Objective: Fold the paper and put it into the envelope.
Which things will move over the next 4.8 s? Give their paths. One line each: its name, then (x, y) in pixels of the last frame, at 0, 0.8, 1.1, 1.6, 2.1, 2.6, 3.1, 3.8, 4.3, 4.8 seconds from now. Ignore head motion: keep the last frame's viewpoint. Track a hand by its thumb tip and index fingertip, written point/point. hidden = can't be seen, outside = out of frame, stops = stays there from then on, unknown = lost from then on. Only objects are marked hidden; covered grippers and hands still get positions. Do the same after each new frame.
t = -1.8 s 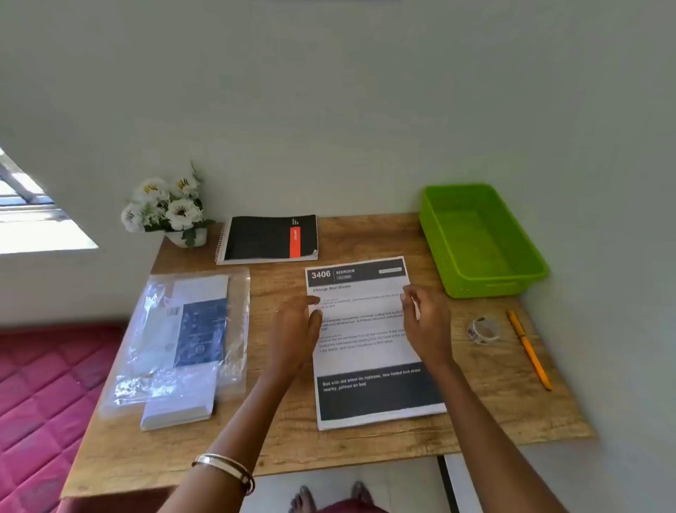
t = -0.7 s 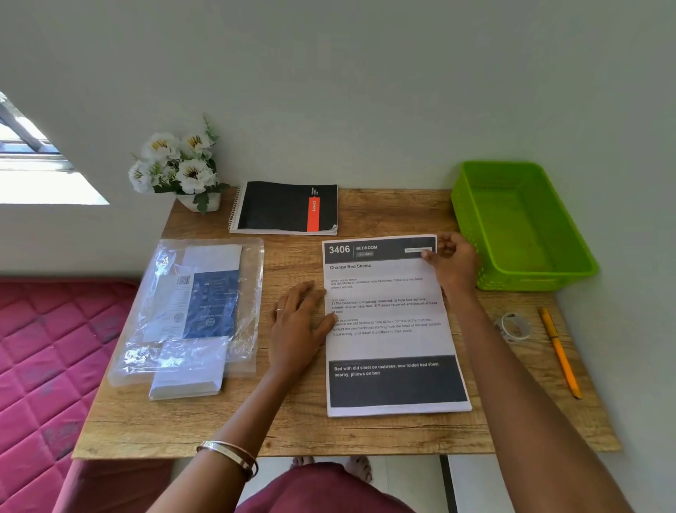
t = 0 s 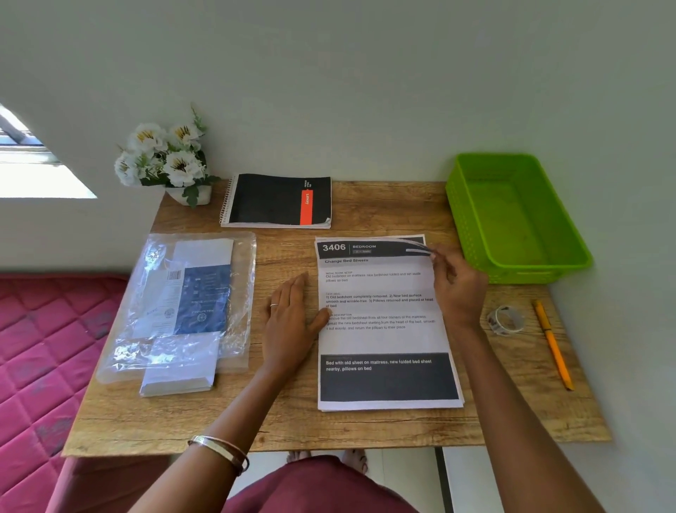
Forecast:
left hand: (326, 306)/(301, 272) (326, 308)/(329, 290) (325, 308)/(328, 292) (331, 318)/(331, 302) (340, 337)/(333, 297) (327, 314)/(327, 288) (347, 350)/(334, 293) (345, 363)/(348, 315) (348, 359)/(345, 316) (345, 366)/(344, 318)
right hand: (437, 256)/(435, 244) (358, 297)/(354, 274) (397, 298)/(406, 270) (401, 312)/(403, 289) (378, 411)/(369, 363) (386, 333)/(395, 303) (405, 347)/(431, 306) (428, 364)/(410, 341) (410, 317)/(404, 303) (415, 365)/(402, 342)

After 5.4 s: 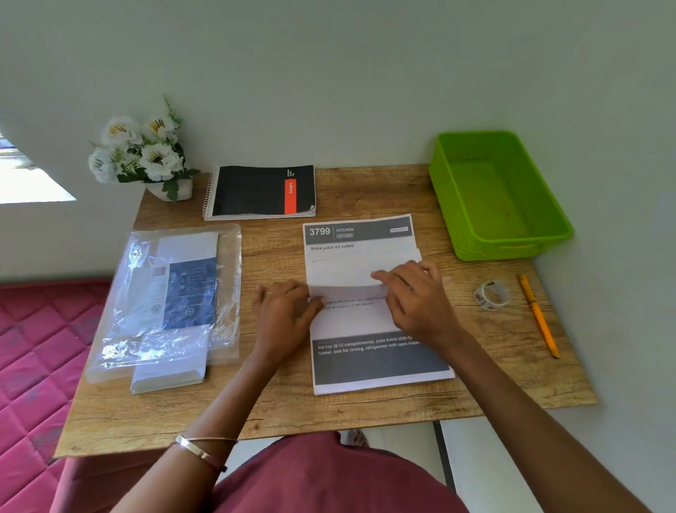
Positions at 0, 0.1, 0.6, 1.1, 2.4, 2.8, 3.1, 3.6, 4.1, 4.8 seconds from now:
printed paper sheet (3406): (367, 277) (365, 276) (368, 275) (369, 275) (363, 285) (358, 288) (358, 288) (375, 284) stops
left hand: (321, 295)/(318, 294) (317, 288)/(315, 284) (318, 291)/(322, 264) (331, 301)/(318, 279) (314, 300)/(304, 271) (314, 300)/(307, 278) (306, 299)/(300, 273) (166, 365)/(164, 352) (151, 376)/(136, 382) (140, 375)/(128, 374)
right hand: (392, 283)/(377, 269) (387, 268)/(375, 252) (350, 286)/(348, 264) (395, 295)/(402, 250) (408, 278)/(417, 267) (406, 279)/(420, 272) (407, 276)/(420, 269) (277, 337)/(274, 327) (198, 389)/(184, 370) (188, 385)/(194, 373)

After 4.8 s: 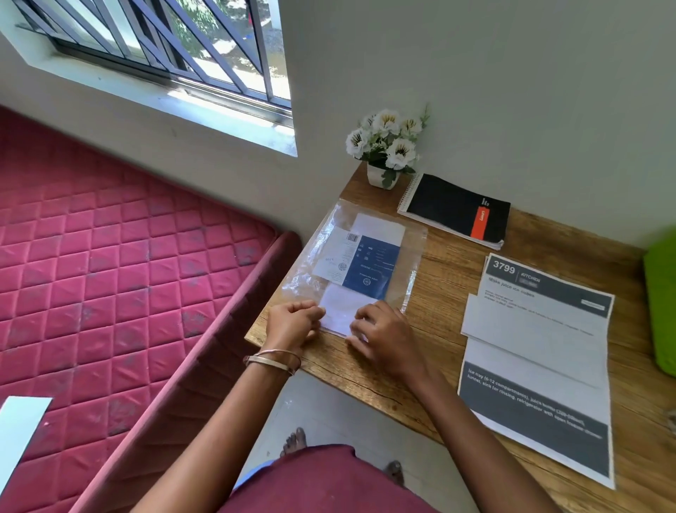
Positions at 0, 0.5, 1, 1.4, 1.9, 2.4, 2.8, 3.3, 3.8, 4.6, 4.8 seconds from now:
white envelope: (343, 307) (342, 306) (338, 306) (312, 292) (357, 194) (487, 296) (511, 327) (472, 310) (465, 321) stops
left hand: (324, 312)/(317, 307) (316, 318)/(316, 316) (321, 318)/(318, 318) (261, 266)/(253, 250) (315, 173)/(311, 155) (487, 336)/(480, 324) (503, 370)/(547, 291) (501, 361)/(526, 279) (527, 377)/(536, 299) (521, 378)/(552, 297) (497, 365)/(524, 293)
right hand: (350, 340)/(359, 333) (348, 329)/(360, 332) (339, 332)/(346, 330) (373, 321)/(366, 318) (429, 278)/(395, 284) (516, 309)/(526, 276) (551, 341)/(546, 316) (565, 334)/(565, 312) (546, 338)/(552, 308) (530, 347)/(547, 308) (530, 348)/(548, 309)

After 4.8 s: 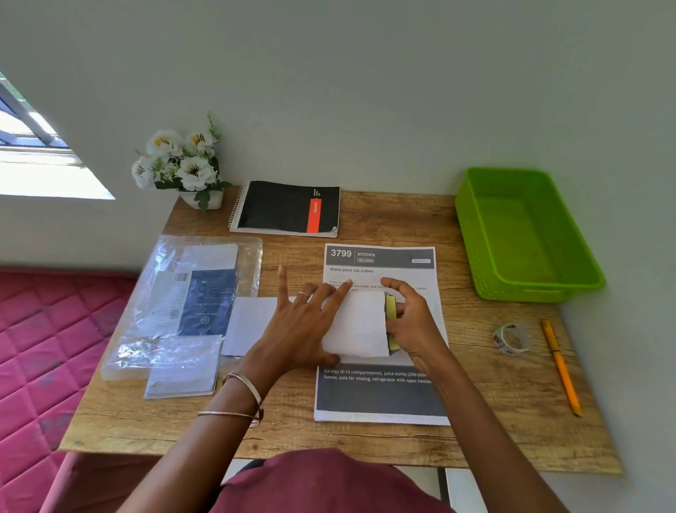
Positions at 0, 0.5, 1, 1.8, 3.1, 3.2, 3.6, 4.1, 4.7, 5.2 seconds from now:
printed paper sheet (3406): (437, 320) (437, 320) (392, 316) (375, 312) (395, 301) (397, 291) (395, 305) (403, 315) (393, 311) (389, 317)
white envelope: (308, 325) (306, 323) (290, 321) (265, 314) (253, 310) (254, 310) (255, 308) (257, 311) (277, 316) (291, 325)
left hand: (344, 355)/(346, 278) (330, 350)/(337, 279) (330, 340)/(326, 281) (304, 334)/(295, 273) (295, 324)/(278, 261) (296, 323)/(279, 260) (297, 319)/(282, 259) (304, 328)/(291, 260) (322, 337)/(313, 266) (333, 350)/(330, 276)
right hand: (373, 325)/(379, 282) (368, 321)/(377, 283) (393, 325)/(403, 290) (388, 332)/(400, 284) (431, 307)/(426, 282) (436, 301)/(433, 275) (427, 311)/(423, 285) (429, 313)/(417, 290) (429, 275)/(442, 266) (399, 284)/(398, 277)

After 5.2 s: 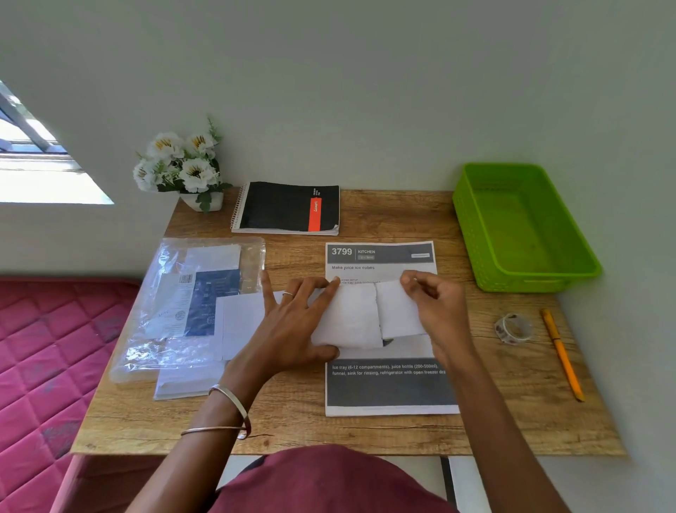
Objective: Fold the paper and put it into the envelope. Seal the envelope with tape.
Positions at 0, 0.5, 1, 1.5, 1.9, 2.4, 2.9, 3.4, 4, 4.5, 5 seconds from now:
white envelope: (299, 322) (295, 317) (288, 327) (304, 314) (304, 317) (301, 318) (303, 234) (377, 289) (377, 317) stops
left hand: (342, 344)/(335, 272) (340, 336)/(328, 262) (345, 319)/(338, 264) (342, 334)/(325, 258) (343, 336)/(327, 259) (343, 343)/(337, 264) (318, 219)/(281, 170) (296, 288)/(296, 285) (302, 319)/(296, 312) (468, 338)/(466, 315) (524, 337)/(514, 303)
right hand: (403, 277)/(402, 270) (376, 295)/(373, 291) (340, 315)/(343, 308) (366, 292)/(357, 289) (391, 273)/(383, 270) (369, 301)/(374, 284) (379, 283)/(372, 278) (445, 295)/(455, 275) (446, 313)/(450, 300) (561, 337)/(565, 329) (579, 332)/(574, 324)

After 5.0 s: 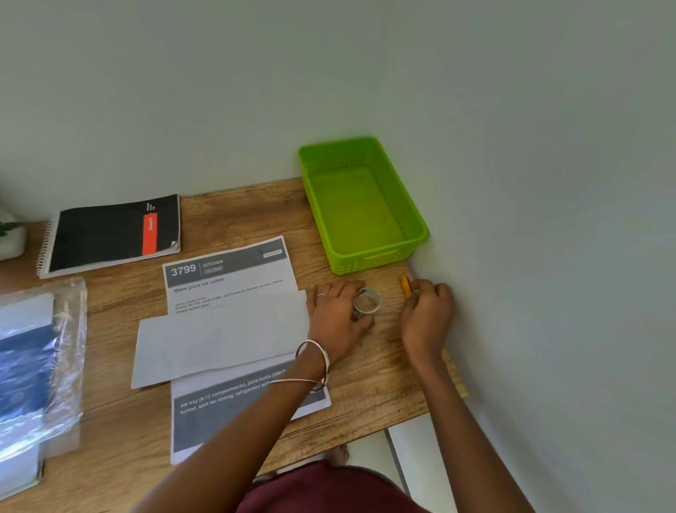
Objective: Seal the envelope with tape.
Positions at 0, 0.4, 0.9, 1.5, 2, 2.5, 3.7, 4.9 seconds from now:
roll of clear tape: (367, 303) (347, 289) (271, 307) (223, 309) (219, 312) (220, 315) (331, 313) (328, 319)
small piece of tape: hidden hidden hidden hidden hidden hidden (205, 318) (221, 331)
left hand: (374, 314)/(363, 282) (361, 306)/(346, 267) (255, 313)/(257, 294) (212, 316)/(206, 296) (212, 313)/(208, 308) (195, 309)/(200, 316) (192, 322)/(206, 322) (215, 338)/(217, 344)
right hand: (420, 295)/(418, 287) (366, 276)/(357, 282) (287, 291)/(277, 285) (241, 316)/(241, 280) (219, 327)/(222, 284) (228, 326)/(227, 285) (320, 322)/(326, 307) (232, 343)/(220, 314)

